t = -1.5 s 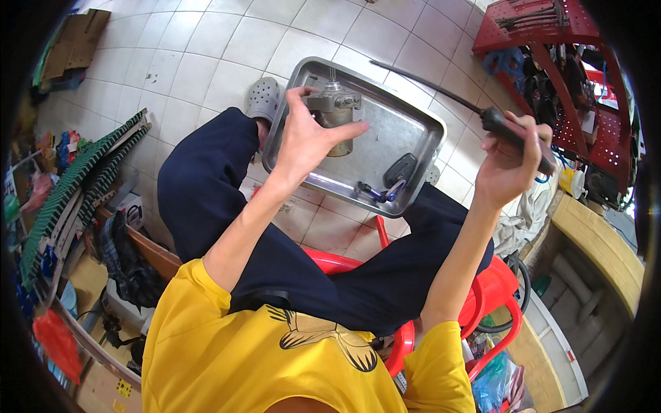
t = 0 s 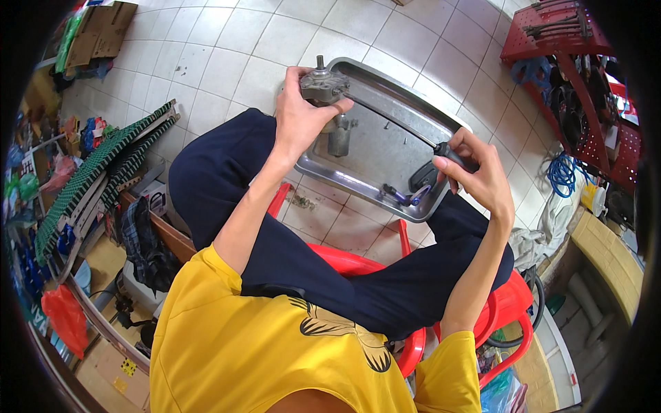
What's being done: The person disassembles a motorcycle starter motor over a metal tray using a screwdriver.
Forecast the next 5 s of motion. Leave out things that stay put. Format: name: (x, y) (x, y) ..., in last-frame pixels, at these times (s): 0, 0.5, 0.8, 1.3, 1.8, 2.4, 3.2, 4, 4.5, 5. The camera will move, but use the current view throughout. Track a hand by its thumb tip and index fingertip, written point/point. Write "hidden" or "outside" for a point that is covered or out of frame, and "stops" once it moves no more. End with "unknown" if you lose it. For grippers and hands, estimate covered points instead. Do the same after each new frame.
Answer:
gray metal starter motor: (323, 88) (325, 89) (327, 90) (327, 89) (318, 87) (304, 83) (288, 76) (295, 78) (286, 76) (286, 74)
long screwdriver with red and black handle: (432, 146) (430, 145) (431, 145) (431, 143) (427, 132) (415, 137) (408, 123) (411, 121) (405, 119) (406, 112)
left hand: (350, 102)/(316, 76) (351, 107)/(317, 77) (354, 107)/(318, 78) (352, 106)/(315, 76) (340, 100)/(304, 71) (328, 94)/(293, 68) (317, 85)/(281, 63) (321, 87)/(287, 63) (313, 84)/(277, 62) (312, 84)/(279, 63)
right hand: (434, 158)/(454, 157) (432, 159)/(452, 157) (432, 160)/(452, 155) (439, 165)/(454, 146) (446, 147)/(447, 135) (429, 153)/(443, 146) (425, 143)/(438, 137) (432, 149)/(448, 132) (428, 146)/(446, 129) (432, 137)/(446, 120)

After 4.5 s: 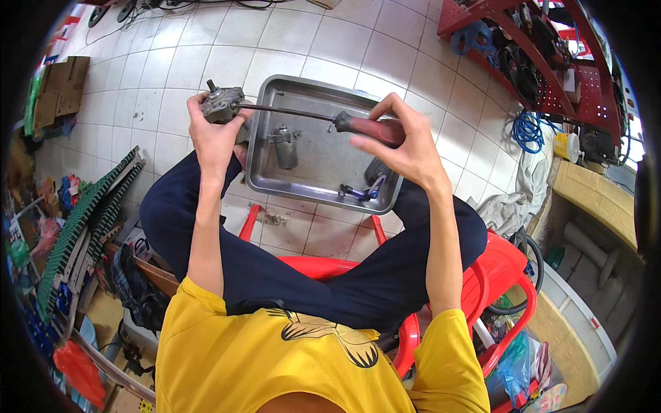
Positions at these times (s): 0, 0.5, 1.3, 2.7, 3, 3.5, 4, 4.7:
gray metal starter motor: (221, 106) (221, 104) (216, 104) (269, 116) (268, 114) (268, 115) (267, 114) (279, 126)
long screwdriver with red and black handle: (329, 119) (330, 112) (321, 118) (373, 168) (370, 173) (369, 171) (353, 173) (323, 173)
left hand: (246, 108)/(211, 96) (245, 108)/(213, 95) (242, 105)/(209, 96) (293, 121)/(257, 104) (292, 118)/(256, 101) (289, 117)/(253, 101) (294, 118)/(258, 103) (296, 126)/(272, 108)
right hand: (358, 138)/(373, 117) (361, 128)/(372, 108) (356, 141)/(369, 120) (408, 195)/(419, 178) (395, 193)/(414, 178) (392, 198)/(417, 183) (379, 189)/(406, 173) (336, 195)/(355, 175)

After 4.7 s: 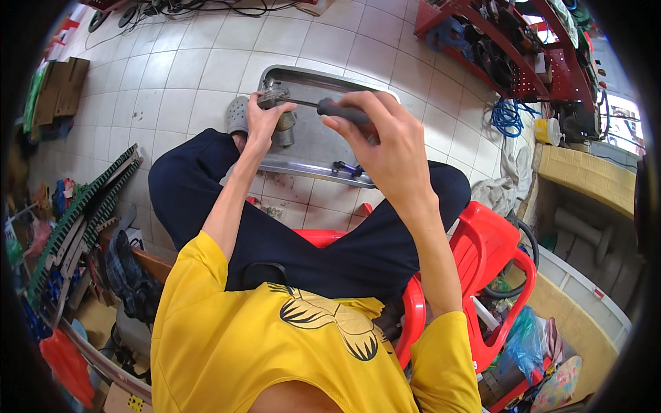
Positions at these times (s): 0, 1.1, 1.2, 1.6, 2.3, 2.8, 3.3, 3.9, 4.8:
gray metal starter motor: (278, 107) (281, 106) (282, 106) (280, 105) (282, 102) (283, 100) (285, 95) (286, 95) (281, 100)
long screwdriver with red and black handle: (324, 106) (338, 110) (338, 107) (345, 125) (352, 128) (355, 132) (356, 136) (359, 145) (391, 136)
left hand: (293, 106)/(271, 93) (294, 108)/(277, 95) (294, 108)/(276, 94) (289, 106)/(270, 91) (299, 106)/(275, 88) (301, 103)/(274, 84) (300, 103)/(275, 82) (300, 100)/(276, 81) (297, 103)/(269, 83)
right hand: (335, 122)/(350, 108) (362, 123)/(382, 107) (366, 123)/(377, 105) (368, 143)/(380, 125) (368, 144)/(382, 127) (375, 141)/(388, 132) (368, 148)/(394, 146) (371, 156)/(382, 160) (395, 158)/(398, 162)

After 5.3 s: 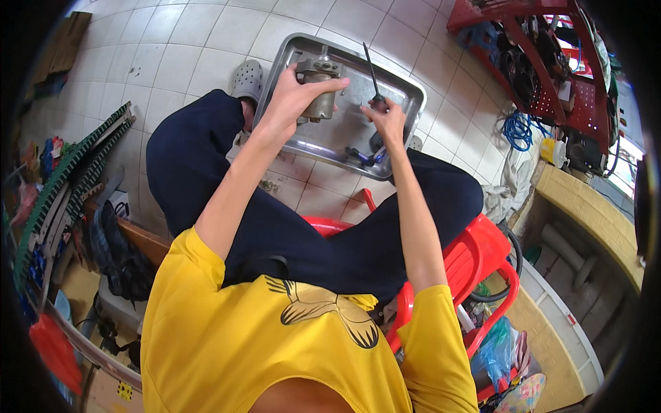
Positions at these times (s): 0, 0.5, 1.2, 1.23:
gray metal starter motor: (319, 89) (277, 63) (298, 70) (298, 70)
long screwdriver with red and black handle: (377, 94) (357, 83) (382, 65) (384, 63)
small dark screw: (343, 93) (340, 91) (347, 58) (346, 54)
left hand: (348, 85)/(328, 74) (263, 21)/(291, 44) (272, 31)/(319, 47) (276, 32)/(322, 49)
right hand: (363, 108)/(372, 106) (342, 98)/(355, 96) (354, 72)/(357, 70) (354, 69)/(358, 67)

